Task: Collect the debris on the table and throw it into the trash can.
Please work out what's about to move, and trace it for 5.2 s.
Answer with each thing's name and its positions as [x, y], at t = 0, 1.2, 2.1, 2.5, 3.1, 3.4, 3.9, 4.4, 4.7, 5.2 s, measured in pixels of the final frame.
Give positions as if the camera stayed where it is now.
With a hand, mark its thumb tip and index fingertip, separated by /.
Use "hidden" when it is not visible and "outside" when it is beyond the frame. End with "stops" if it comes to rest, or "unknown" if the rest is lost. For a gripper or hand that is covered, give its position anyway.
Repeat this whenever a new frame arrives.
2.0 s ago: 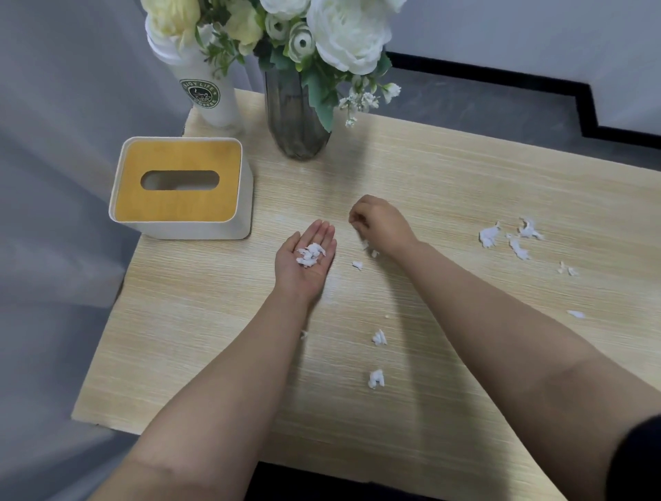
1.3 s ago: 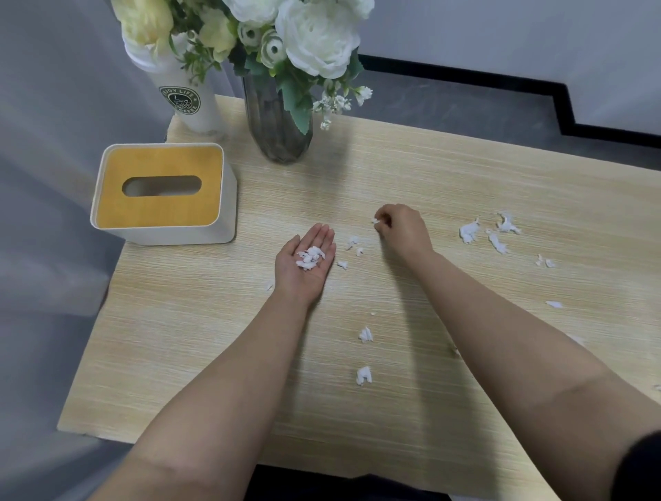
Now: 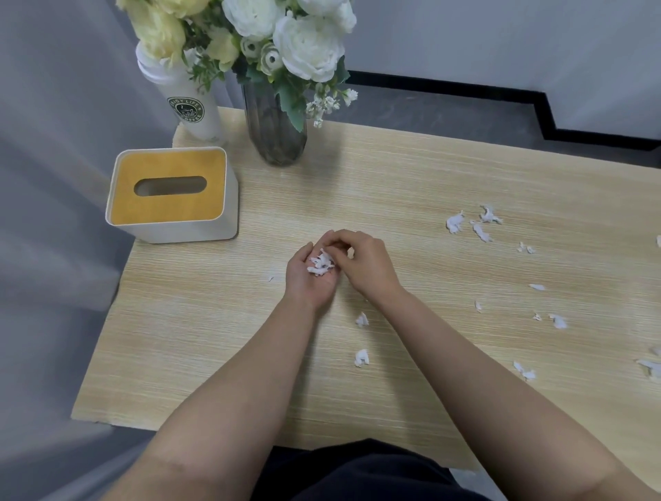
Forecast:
bunch of white paper scraps: [320, 263] [307, 266] [290, 263] [287, 263] [278, 275] [280, 294] [225, 330] [207, 326] [214, 323] [237, 317]
left hand: [316, 246]/[335, 237] [309, 249]/[324, 240] [290, 247]/[309, 234] [285, 249]/[304, 234] [271, 255]/[284, 247] [274, 274]/[289, 264] [217, 316]/[232, 297] [203, 308]/[219, 295] [211, 306]/[227, 295] [236, 302]/[253, 291]
right hand: [328, 250]/[320, 246] [370, 245]/[368, 237] [337, 254]/[338, 251] [333, 239]/[329, 238] [281, 259]/[274, 257] [290, 273]/[285, 273] [296, 290]/[292, 283] [278, 274]/[276, 275] [283, 293]/[281, 294] [286, 312]/[286, 314]

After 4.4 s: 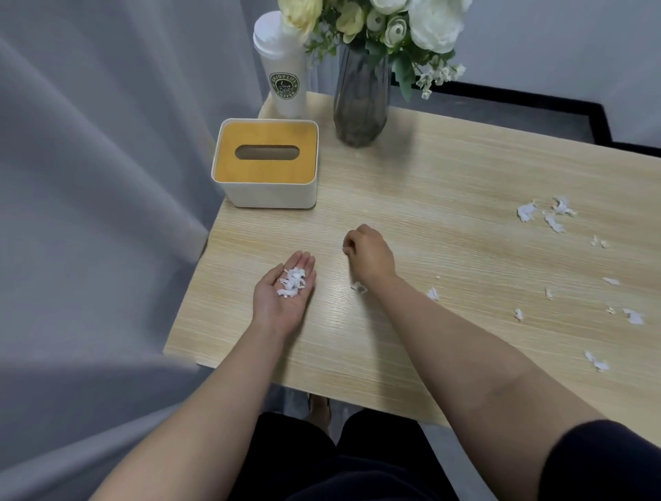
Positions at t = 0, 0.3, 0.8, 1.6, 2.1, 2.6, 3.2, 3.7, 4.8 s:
bunch of white paper scraps: [292, 282] [297, 281] [317, 278] [385, 279] [383, 277] [381, 281] [391, 298] [406, 307] [539, 231]
white paper scrap: [433, 294] [433, 294] [433, 294] [433, 294] [433, 294] [432, 293] [432, 319] hidden hidden
left hand: [289, 265]/[306, 254] [294, 265]/[311, 255] [317, 264]/[335, 254] [390, 262]/[404, 262] [389, 261]/[407, 260] [386, 266]/[405, 265] [397, 284]/[417, 285] [411, 292]/[434, 294] [539, 213]/[569, 210]
right hand: [352, 245]/[349, 246] [359, 261]/[356, 263] [362, 278]/[360, 281] [403, 275]/[396, 270] [450, 275]/[445, 271] [446, 280]/[440, 284] [437, 319]/[431, 309] [446, 326]/[446, 321] [600, 224]/[595, 219]

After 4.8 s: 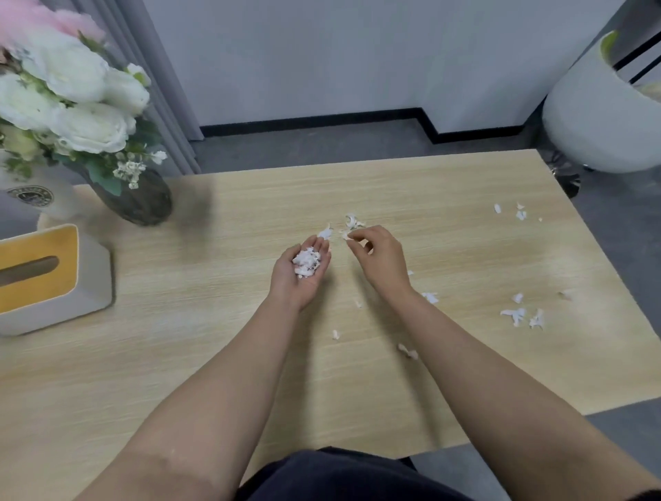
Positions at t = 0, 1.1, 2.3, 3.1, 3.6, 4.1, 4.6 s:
bunch of white paper scraps: [307, 262] [297, 263] [327, 264] [300, 273] [293, 278] [310, 276] [311, 285]
white paper scrap: [354, 222] [354, 222] [354, 222] [354, 222] [331, 241] hidden hidden
left hand: [304, 246]/[319, 238] [293, 250]/[309, 241] [332, 251]/[342, 242] [304, 261]/[311, 255] [299, 266]/[301, 262] [314, 261]/[316, 258] [315, 262]/[321, 257]
right hand: [349, 241]/[349, 237] [319, 237]/[330, 220] [329, 265]/[326, 250] [336, 243]/[351, 234] [336, 246]/[329, 246] [312, 264]/[307, 265] [324, 273]/[306, 268]

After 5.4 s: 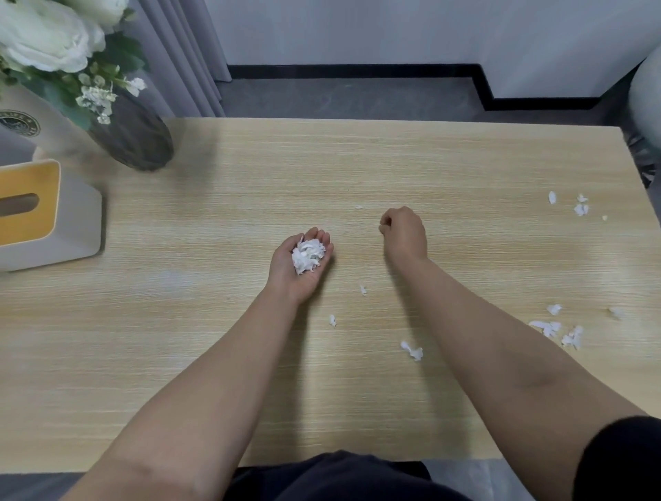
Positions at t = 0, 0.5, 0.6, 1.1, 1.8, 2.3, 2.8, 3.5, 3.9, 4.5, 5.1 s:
bunch of white paper scraps: [308, 255] [279, 258] [276, 259] [289, 278] [294, 290] [255, 317] [278, 322] [328, 336] [334, 346] [361, 352] [416, 322]
left hand: [308, 235]/[319, 231] [278, 239]/[289, 233] [273, 240]/[286, 234] [288, 258]/[301, 252] [295, 270]/[305, 262] [255, 297]/[265, 288] [280, 301]/[292, 295] [330, 313]/[346, 313] [340, 321]/[358, 327] [372, 330]/[385, 337] [420, 295]/[434, 297]
right hand: [389, 223]/[385, 225] [364, 207]/[357, 208] [367, 208]/[359, 208] [309, 256]/[307, 253] [319, 283]/[309, 281] [365, 290]/[365, 282] [333, 325]/[329, 323] [411, 356]/[412, 358] [411, 350]/[404, 345] [379, 349]/[370, 339] [468, 298]/[464, 290]

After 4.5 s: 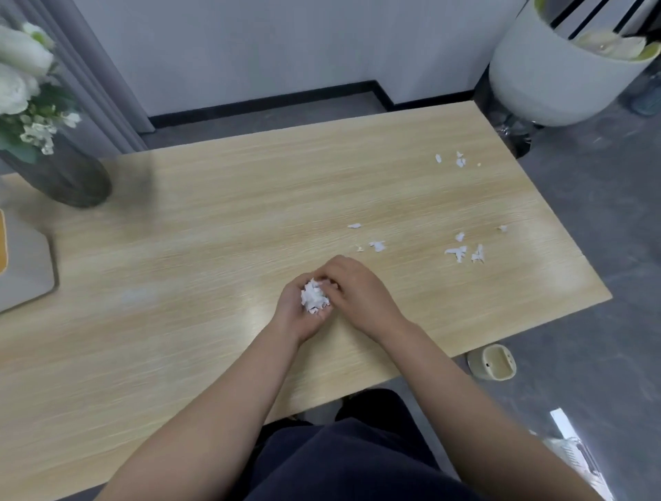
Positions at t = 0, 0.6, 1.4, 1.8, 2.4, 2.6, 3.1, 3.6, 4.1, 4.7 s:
bunch of white paper scraps: [314, 296] [350, 261] [334, 266] [336, 262] [339, 260] [345, 260] [385, 242] [437, 236] [439, 234] [434, 243]
left hand: [319, 279]/[328, 277] [348, 240]/[357, 237] [330, 249]/[342, 242] [331, 245]/[344, 238] [334, 244]/[346, 237] [338, 246]/[351, 238] [401, 225]/[399, 223] [432, 223]/[450, 213] [434, 220]/[450, 211] [427, 228]/[442, 219]
right hand: [324, 283]/[315, 279] [383, 232]/[378, 227] [370, 237]/[366, 240] [364, 240]/[359, 242] [366, 226]/[359, 229] [366, 218]/[362, 219] [389, 245]/[384, 246] [475, 217]/[468, 213] [500, 231]/[498, 224] [473, 258]/[468, 259]

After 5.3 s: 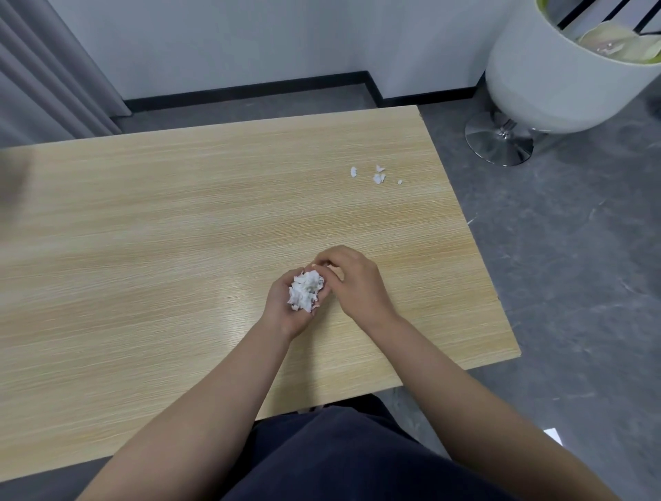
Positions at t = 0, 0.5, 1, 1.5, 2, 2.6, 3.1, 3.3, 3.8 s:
bunch of white paper scraps: [306, 291] [309, 301] [308, 297] [297, 293] [290, 299] [296, 281] [297, 264] [318, 242] [335, 192]
white paper scrap: [351, 267] [351, 267] [351, 267] [351, 267] [346, 282] hidden hidden hidden hidden
left hand: [310, 272]/[318, 268] [313, 273]/[329, 273] [319, 275]/[326, 278] [298, 270]/[311, 263] [291, 276]/[304, 270] [302, 264]/[313, 258] [309, 243]/[322, 238] [322, 225]/[337, 217] [333, 178]/[350, 169]
right hand: [318, 265]/[316, 263] [315, 289]/[300, 284] [316, 280]/[304, 274] [358, 261]/[356, 253] [338, 289]/[340, 275] [311, 258]/[306, 252] [301, 267]/[294, 258] [327, 237]/[319, 225] [399, 180]/[402, 174]

